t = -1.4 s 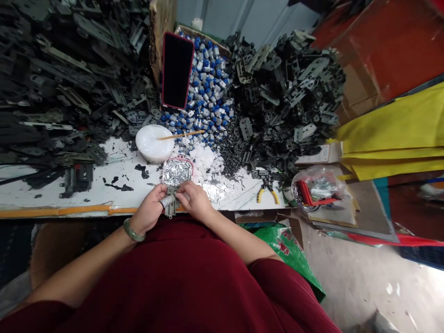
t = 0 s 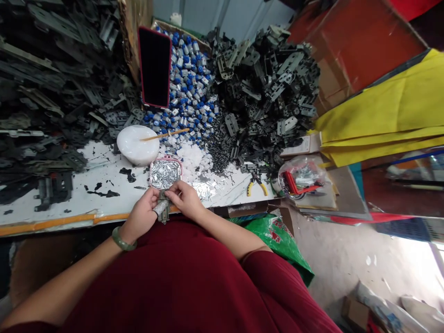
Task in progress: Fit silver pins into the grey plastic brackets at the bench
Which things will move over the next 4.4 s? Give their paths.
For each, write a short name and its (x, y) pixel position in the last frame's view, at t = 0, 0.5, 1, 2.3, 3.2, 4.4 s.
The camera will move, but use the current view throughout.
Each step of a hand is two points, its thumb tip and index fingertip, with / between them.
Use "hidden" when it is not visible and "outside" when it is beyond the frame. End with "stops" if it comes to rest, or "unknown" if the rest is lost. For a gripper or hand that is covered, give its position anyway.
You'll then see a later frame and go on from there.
grey plastic bracket: (162, 207) (163, 207) (165, 208) (161, 204) (160, 203) (158, 193)
left hand: (169, 205)/(165, 196) (170, 208)/(168, 195) (173, 208)/(170, 196) (168, 202)/(168, 193) (166, 201)/(165, 192) (162, 190)/(155, 185)
right hand: (165, 193)/(169, 194) (234, 169)/(233, 169) (230, 177)/(227, 176) (168, 192)/(169, 195) (168, 193)/(166, 194) (170, 170)/(173, 165)

